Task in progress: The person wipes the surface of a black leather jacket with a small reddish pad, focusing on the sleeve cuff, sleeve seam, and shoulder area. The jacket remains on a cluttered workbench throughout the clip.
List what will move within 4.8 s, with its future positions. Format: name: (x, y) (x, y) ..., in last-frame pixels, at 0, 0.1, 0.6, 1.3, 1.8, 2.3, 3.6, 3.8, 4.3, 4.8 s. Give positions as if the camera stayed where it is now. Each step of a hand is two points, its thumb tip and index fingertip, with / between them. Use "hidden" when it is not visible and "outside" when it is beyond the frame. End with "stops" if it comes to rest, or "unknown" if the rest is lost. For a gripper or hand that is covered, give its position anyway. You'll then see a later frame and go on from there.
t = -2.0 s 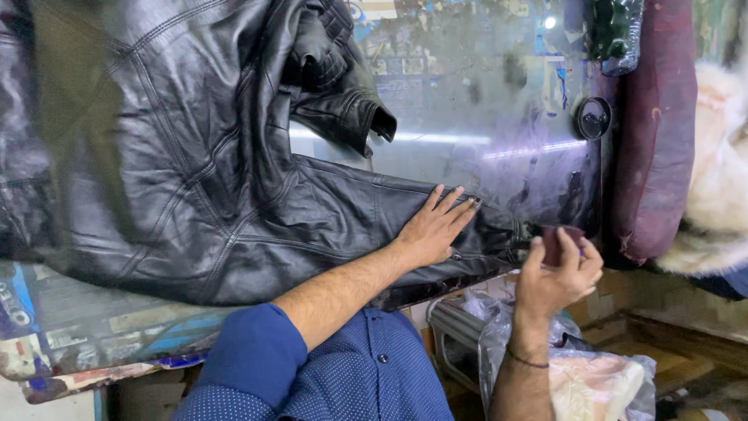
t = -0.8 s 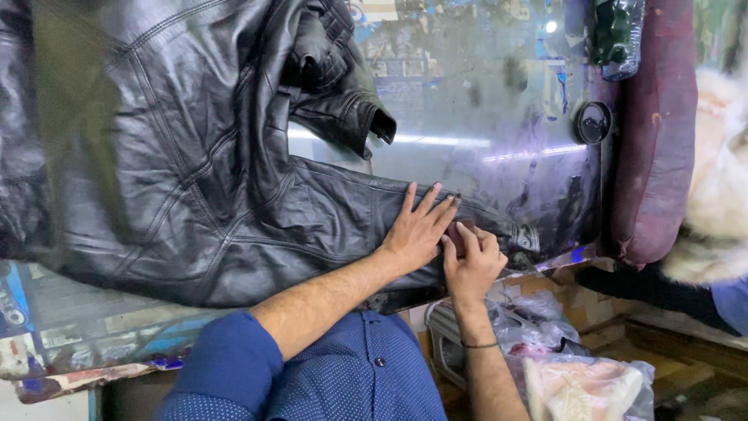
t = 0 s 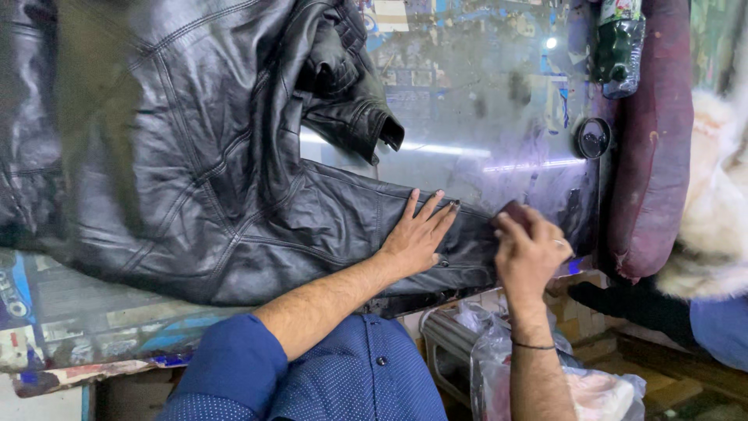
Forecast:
small reddish sponge pad: (513, 218) (510, 222) (502, 214) (450, 213) (438, 200) (444, 190) (377, 169) (358, 221) (358, 215) (364, 213)
left hand: (436, 259)/(454, 207) (437, 259)/(455, 207) (426, 249)/(452, 208) (401, 258)/(417, 212) (370, 259)/(374, 200) (365, 254)/(371, 198) (342, 241)/(343, 184) (343, 239)/(341, 179) (348, 264)/(334, 211) (352, 260)/(340, 206)
right hand: (509, 232)/(506, 222) (510, 234)/(501, 223) (497, 227)/(495, 216) (459, 228)/(450, 215) (438, 215)/(433, 203) (430, 207)/(425, 192) (383, 189)/(369, 178) (371, 238)/(353, 234) (370, 225)/(350, 220) (376, 225)/(361, 223)

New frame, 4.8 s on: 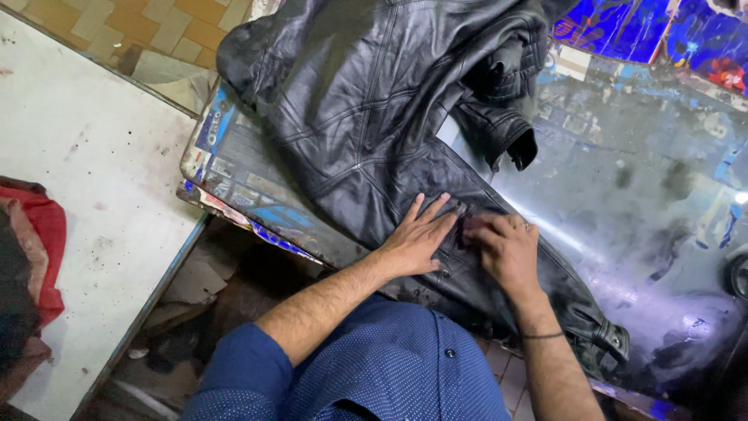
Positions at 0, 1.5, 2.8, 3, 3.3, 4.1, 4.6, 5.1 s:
small reddish sponge pad: (473, 228) (559, 351) (549, 339) (514, 319) (507, 304) (560, 305) (537, 275) (513, 240)
left hand: (437, 266)/(455, 212) (440, 296)/(467, 251) (445, 299)/(476, 256) (444, 298)/(475, 257) (443, 298)/(475, 255) (440, 296)/(471, 253) (438, 294)/(469, 248) (435, 293)/(461, 243)
right hand: (478, 245)/(466, 235) (543, 340)/(555, 336) (522, 322)/(536, 320) (500, 313)/(512, 308) (487, 306)/(497, 295) (534, 313)/(536, 299) (506, 284)/(501, 270) (507, 258)/(502, 240)

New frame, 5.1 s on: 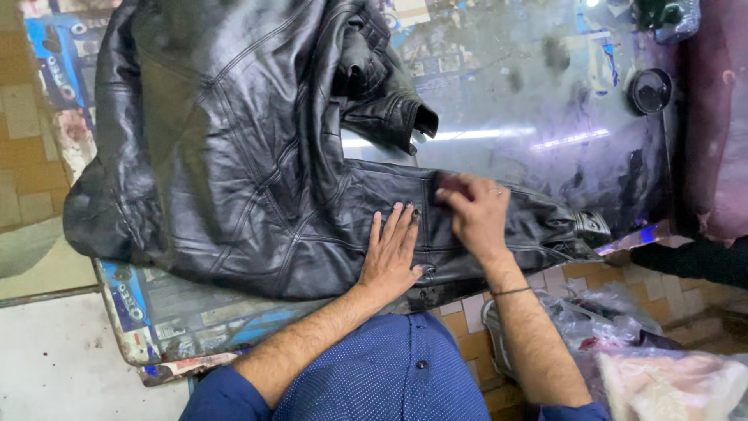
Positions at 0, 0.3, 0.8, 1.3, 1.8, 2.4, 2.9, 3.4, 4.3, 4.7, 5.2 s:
small reddish sponge pad: (451, 187) (470, 247) (494, 216) (495, 155) (494, 224) (461, 241) (503, 141) (658, 158) (524, 190) (467, 204) (407, 170)
left hand: (422, 271)/(414, 217) (419, 272)/(411, 217) (414, 269)/(405, 214) (405, 262)/(399, 210) (448, 289)/(464, 276) (439, 289)/(453, 271) (435, 290)/(452, 276) (428, 297)/(435, 275) (428, 260)/(439, 245) (335, 212)/(328, 175) (323, 203)/(325, 169)
right hand: (456, 204)/(443, 194) (470, 254)/(463, 241) (478, 226)/(480, 213) (490, 174)/(482, 165) (515, 231)/(492, 227) (491, 232)/(464, 233) (506, 172)/(497, 158) (637, 166)/(653, 151) (595, 188)/(612, 169) (476, 208)/(479, 188) (395, 176)/(402, 165)

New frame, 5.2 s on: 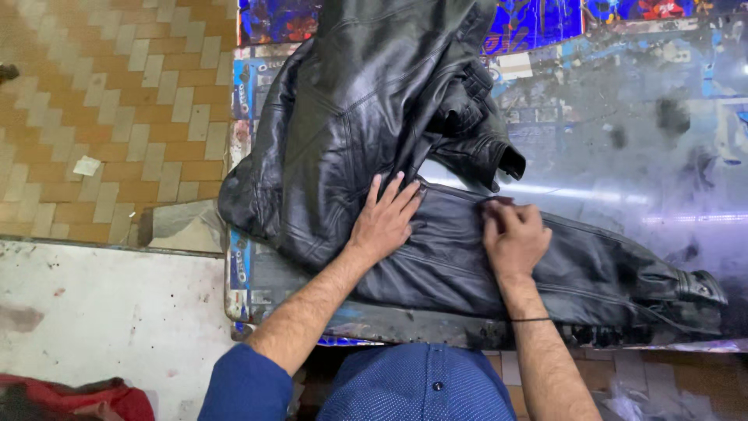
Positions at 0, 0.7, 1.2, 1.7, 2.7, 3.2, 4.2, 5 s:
small reddish sponge pad: (497, 209) (441, 203) (501, 219) (472, 252) (440, 214) (438, 213) (442, 207) (436, 231)
left hand: (412, 226)/(420, 196) (421, 241)/(417, 198) (422, 246)/(429, 203) (431, 288)/(424, 233) (406, 261)/(400, 212) (407, 259)/(402, 208) (396, 279)/(383, 232) (382, 283)/(376, 247)
right hand: (484, 213)/(492, 203) (444, 211)/(443, 199) (498, 232)/(493, 220) (494, 261)/(481, 251) (436, 224)/(434, 211) (431, 223)/(430, 211) (420, 231)/(420, 222) (424, 243)/(432, 226)

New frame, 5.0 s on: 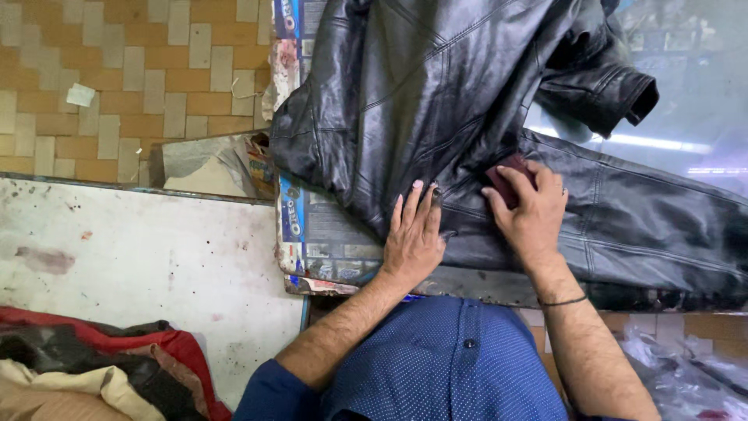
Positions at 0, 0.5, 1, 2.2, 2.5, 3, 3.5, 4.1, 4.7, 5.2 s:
small reddish sponge pad: (508, 178) (449, 200) (520, 163) (524, 134) (570, 130) (523, 130) (502, 140) (525, 192) (595, 246) (621, 244)
left hand: (436, 232)/(435, 195) (440, 231)/(427, 189) (440, 241)/(427, 193) (467, 170)/(463, 118) (471, 184)/(480, 142) (471, 162)/(467, 116) (464, 157)/(474, 120) (451, 217)/(464, 168) (449, 242)/(442, 183) (473, 248)/(464, 191)
right hand: (492, 191)/(505, 172) (452, 204)/(452, 192) (490, 184)/(492, 173) (511, 146)/(521, 131) (547, 135)/(567, 123) (502, 141)/(510, 131) (501, 145)/(512, 134) (511, 197)/(530, 180) (576, 256)/(581, 243) (603, 259)/(597, 242)

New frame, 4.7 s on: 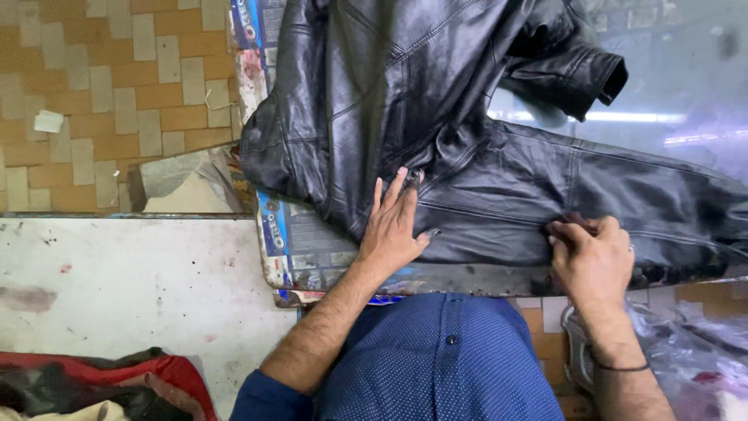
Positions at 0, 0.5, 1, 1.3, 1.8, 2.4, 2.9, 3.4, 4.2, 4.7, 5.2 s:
small reddish sponge pad: (570, 227) (594, 223) outside outside outside outside outside outside (627, 203) (618, 176) (584, 148)
left hand: (430, 236)/(417, 179) (454, 240)/(440, 185) (438, 242)/(432, 202) (415, 229)/(405, 197) (392, 217)/(377, 192) (397, 213)/(382, 190) (389, 210)/(375, 191) (400, 217)/(393, 191) (465, 238)/(484, 206) (487, 277)/(522, 247) (490, 280)/(523, 250)
right hand: (553, 238)/(557, 225) (579, 238)/(572, 223) (741, 218)/outside outside outside outside outside outside (659, 217)/(644, 192) (594, 200)/(582, 188) (579, 169)/(568, 158)

